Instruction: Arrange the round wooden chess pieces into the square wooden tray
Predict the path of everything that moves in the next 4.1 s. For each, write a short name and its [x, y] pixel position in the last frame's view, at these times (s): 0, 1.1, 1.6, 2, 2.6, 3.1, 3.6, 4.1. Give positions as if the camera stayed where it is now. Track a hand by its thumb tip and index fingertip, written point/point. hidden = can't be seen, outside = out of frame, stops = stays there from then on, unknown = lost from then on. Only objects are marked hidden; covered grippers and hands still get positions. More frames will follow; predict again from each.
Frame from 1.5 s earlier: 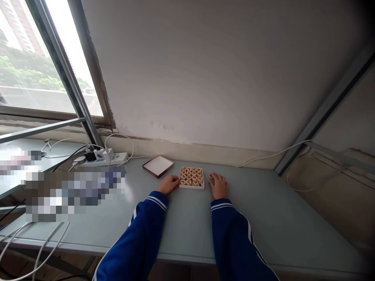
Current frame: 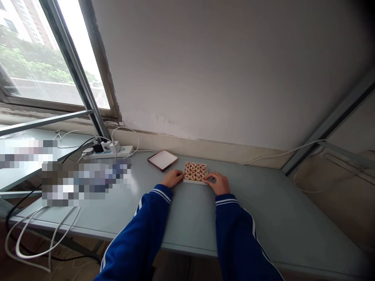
printed box lid with white inside: [162, 160] [204, 173] [195, 172] [195, 173] [197, 156] [159, 160] stops
left hand: [184, 175]/[182, 181] [189, 163]/[191, 164] [187, 166]/[185, 161] [187, 166]/[185, 162] [192, 165]/[192, 155] [176, 164]/[180, 156] [184, 165]/[186, 161] [185, 168]/[187, 165]
right hand: [204, 178]/[206, 180] [217, 170]/[219, 164] [203, 169]/[205, 165] [203, 169]/[204, 165] [209, 166]/[213, 155] [206, 166]/[204, 163] [205, 168]/[203, 166] [211, 165]/[212, 164]

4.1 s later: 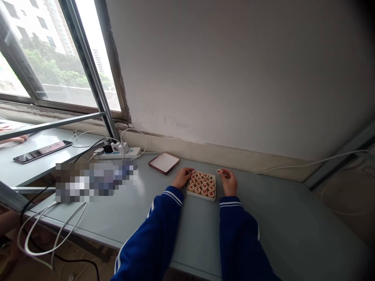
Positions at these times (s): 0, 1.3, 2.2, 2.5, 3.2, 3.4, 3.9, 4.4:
round wooden chess piece: hidden hidden hidden hidden [212, 187] [222, 186] [221, 184] hidden
right hand: [221, 172]/[221, 171] [223, 181]/[227, 180] unknown

